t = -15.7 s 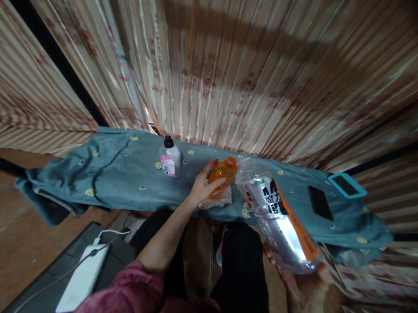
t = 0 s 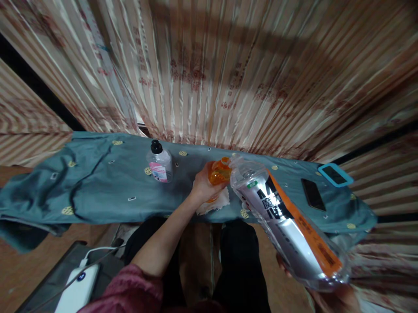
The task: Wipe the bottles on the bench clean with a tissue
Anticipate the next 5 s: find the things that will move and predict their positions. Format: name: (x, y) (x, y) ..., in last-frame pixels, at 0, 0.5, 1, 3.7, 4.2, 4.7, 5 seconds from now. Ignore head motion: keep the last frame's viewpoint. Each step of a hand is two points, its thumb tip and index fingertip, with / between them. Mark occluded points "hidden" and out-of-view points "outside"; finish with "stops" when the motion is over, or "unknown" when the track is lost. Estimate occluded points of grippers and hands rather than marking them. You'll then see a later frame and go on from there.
large clear bottle with silver and orange label: hidden (289, 224) (291, 226) (283, 226) (274, 218) stops
left hand: (227, 183)/(218, 166) (226, 183)/(218, 166) (227, 183)/(218, 166) (227, 183)/(219, 165) (225, 181)/(216, 160) (221, 178)/(213, 156) (224, 180)/(215, 156)

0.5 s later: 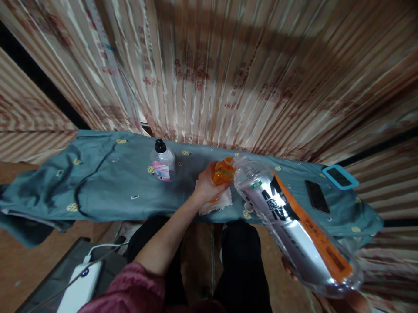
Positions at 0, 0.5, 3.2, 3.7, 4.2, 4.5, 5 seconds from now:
large clear bottle with silver and orange label: (293, 226) (294, 227) (286, 227) (277, 219) (278, 219) (275, 218) (280, 216)
left hand: (229, 183)/(221, 165) (230, 183)/(221, 166) (230, 183)/(222, 165) (229, 181)/(219, 160) (225, 178)/(216, 156) (227, 180)/(219, 155) (233, 182)/(222, 161)
right hand: (351, 268)/(312, 242) (332, 276)/(312, 243) (321, 278)/(311, 251) (315, 273)/(290, 240) (317, 269)/(281, 237) (313, 267)/(278, 234) (328, 273)/(286, 229)

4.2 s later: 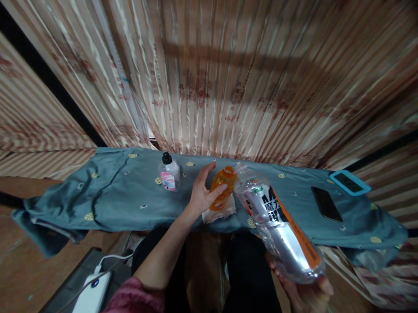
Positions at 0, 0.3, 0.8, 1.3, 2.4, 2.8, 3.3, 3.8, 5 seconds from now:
large clear bottle with silver and orange label: (280, 224) (279, 224) (281, 222) (261, 223) (185, 190) (188, 182) (192, 181) (190, 183) (190, 187)
orange pump head with white tube: hidden hidden hidden hidden (262, 190) (262, 190) (262, 190) (258, 190) outside
left hand: (226, 185)/(217, 165) (228, 187)/(220, 164) (231, 187)/(222, 169) (257, 235)/(252, 212) (198, 195)/(180, 185) (199, 186)/(184, 180) (200, 190)/(188, 179) (199, 196)/(184, 179) (233, 198)/(216, 171)
right hand: (320, 273)/(285, 243) (318, 273)/(283, 241) (330, 276)/(289, 234) (319, 276)/(264, 229) (255, 217)/(261, 212) (248, 216)/(257, 206) (259, 207)/(266, 199) (259, 200)/(263, 200) (349, 131)/(357, 134)

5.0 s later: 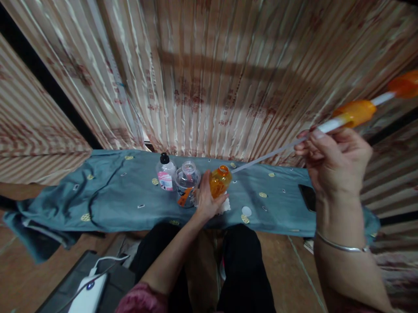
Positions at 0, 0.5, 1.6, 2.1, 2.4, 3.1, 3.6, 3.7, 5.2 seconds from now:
orange pump head with white tube: (353, 114) (247, 144) (227, 163) stops
right hand: (310, 130)/(318, 133) (231, 157)/(237, 154) (221, 175)/(223, 168) (221, 176)/(223, 169) (220, 177)/(224, 163) (221, 179)/(222, 171) (222, 179)/(219, 169) (222, 179)/(220, 170) (218, 180)/(223, 168)

